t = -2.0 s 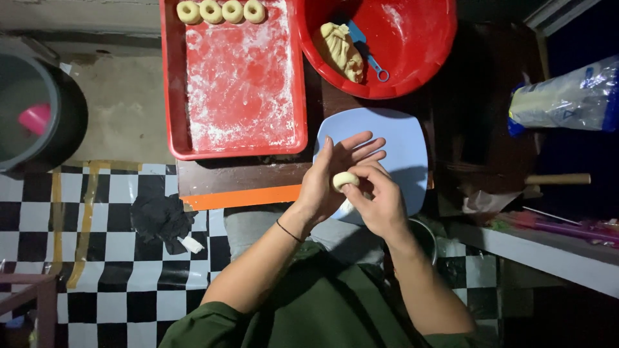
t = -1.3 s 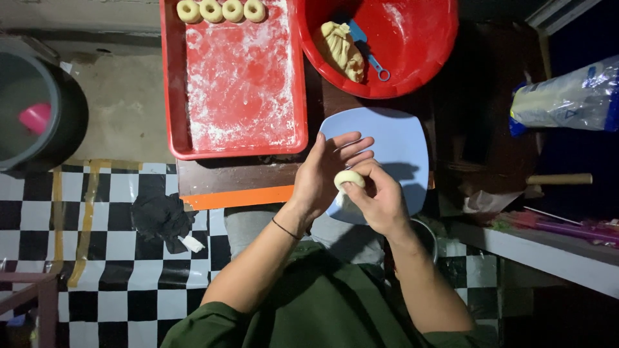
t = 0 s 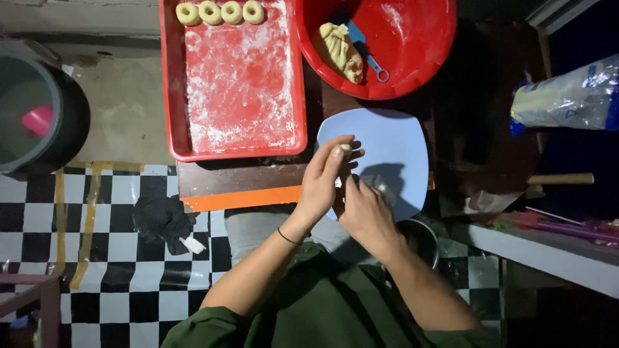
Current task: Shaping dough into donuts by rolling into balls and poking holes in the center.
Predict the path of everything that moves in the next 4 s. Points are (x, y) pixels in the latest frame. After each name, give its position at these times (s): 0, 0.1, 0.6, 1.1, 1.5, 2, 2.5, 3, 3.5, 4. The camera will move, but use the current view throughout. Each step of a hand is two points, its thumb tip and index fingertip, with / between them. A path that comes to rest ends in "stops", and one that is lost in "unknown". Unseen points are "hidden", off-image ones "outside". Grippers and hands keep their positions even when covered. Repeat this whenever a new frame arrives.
pale dough ring: (344, 152) (347, 155) (331, 165) (334, 169) (338, 172) (340, 173) (339, 177) (337, 178) (335, 179) (339, 184)
left hand: (339, 148)/(352, 137) (344, 153)/(359, 141) (352, 161)/(351, 160) (334, 153)/(335, 166) (327, 148)/(356, 156) (335, 153)/(346, 162) (360, 177)/(362, 176) (345, 164)/(345, 179) (346, 167)/(355, 171) (357, 171)/(358, 180)
right hand: (339, 196)/(341, 178) (339, 195)/(343, 186) (335, 203)/(326, 185) (354, 203)/(340, 177) (338, 194)/(338, 179) (341, 211)/(337, 193) (346, 207)/(344, 209) (334, 211)/(336, 214) (339, 220)/(332, 211) (345, 221)/(332, 187)

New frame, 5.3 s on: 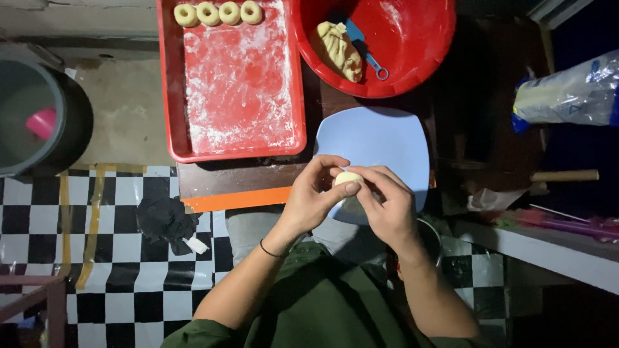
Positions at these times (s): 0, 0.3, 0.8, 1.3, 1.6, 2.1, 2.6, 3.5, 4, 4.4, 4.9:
pale dough ring: (347, 180) (349, 180) (338, 183) (337, 174) (337, 174) (337, 175) (337, 176) (343, 175) (376, 148) stops
left hand: (357, 186)/(348, 161) (343, 173)/(346, 164) (320, 148)/(355, 147) (332, 153)/(352, 162) (339, 161)/(356, 174) (341, 158)/(357, 167) (325, 148)/(352, 158) (359, 168)/(366, 160) (318, 166)/(322, 162) (318, 174)/(310, 161) (318, 173)/(312, 160)
right hand: (355, 181)/(349, 170) (359, 181)/(355, 165) (350, 177)/(350, 161) (345, 201)/(334, 174) (348, 203)/(338, 191) (341, 215)/(341, 206) (347, 193)/(333, 177) (347, 202)/(351, 203) (386, 159)/(378, 149) (381, 155)/(376, 159) (380, 150)/(385, 147)

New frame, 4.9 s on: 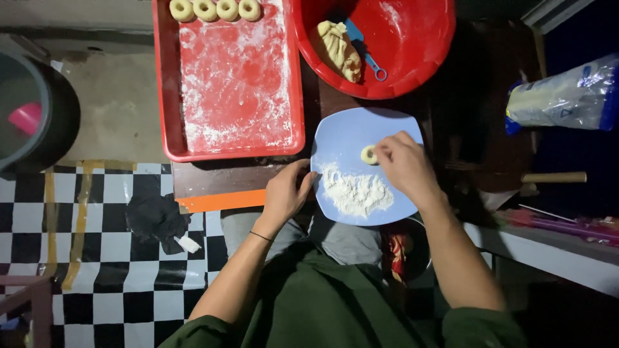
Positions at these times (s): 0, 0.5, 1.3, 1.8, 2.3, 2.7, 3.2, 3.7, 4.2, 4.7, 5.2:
pale dough ring: (370, 155) (372, 155) (374, 156) (371, 150) (362, 151) (368, 152) (366, 148) (372, 154) (372, 141) (367, 145) (364, 146)
right hand: (376, 152)/(380, 150) (353, 176)/(365, 144) (363, 169)/(373, 158) (361, 159)/(370, 149) (359, 159)/(366, 151) (376, 156)/(375, 149) (360, 171)/(365, 155) (370, 163)/(374, 158) (365, 157)/(373, 152) (360, 153)/(369, 152) (360, 151)/(367, 151)

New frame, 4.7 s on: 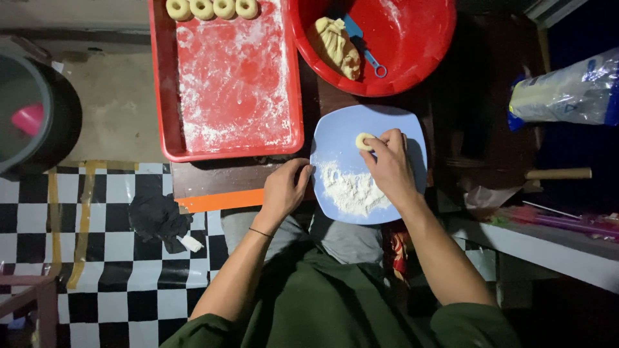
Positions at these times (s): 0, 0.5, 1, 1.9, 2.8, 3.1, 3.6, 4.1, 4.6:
right hand: (358, 149)/(367, 148) (358, 147)/(365, 147) (358, 151)/(361, 146) (362, 147)/(362, 143) (356, 147)/(360, 140) (361, 152)/(361, 141) (383, 151)/(373, 144) (375, 150)/(363, 146) (385, 153)/(370, 144)

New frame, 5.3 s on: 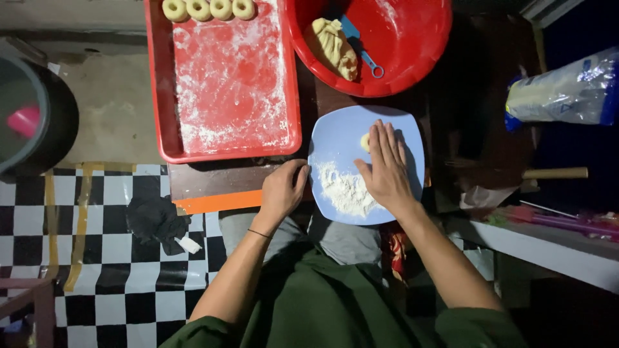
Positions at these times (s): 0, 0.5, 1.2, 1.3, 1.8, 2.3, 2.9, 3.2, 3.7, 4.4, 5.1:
right hand: (353, 161)/(367, 129) (363, 150)/(370, 141) (359, 145)/(371, 140) (359, 146)/(371, 139) (362, 149)/(371, 142) (363, 150)/(371, 136) (369, 143)/(365, 137) (370, 142)/(373, 127) (376, 154)/(368, 147) stops

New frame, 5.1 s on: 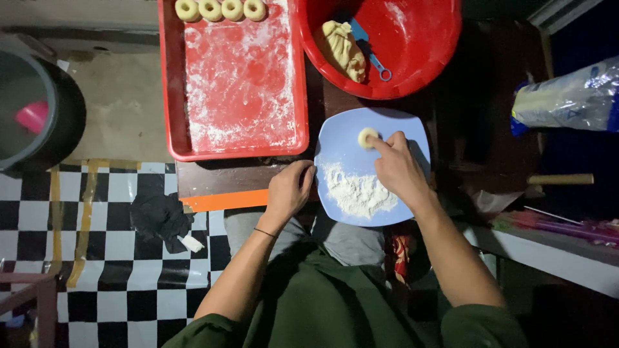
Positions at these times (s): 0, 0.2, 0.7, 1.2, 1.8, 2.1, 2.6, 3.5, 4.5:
right hand: (385, 155)/(374, 146) (388, 155)/(379, 146) (394, 154)/(381, 143) (388, 154)/(378, 142) (390, 155)/(379, 144) (391, 145)/(394, 114) (361, 153)/(378, 123) (369, 154)/(378, 140) (385, 152)/(376, 137)

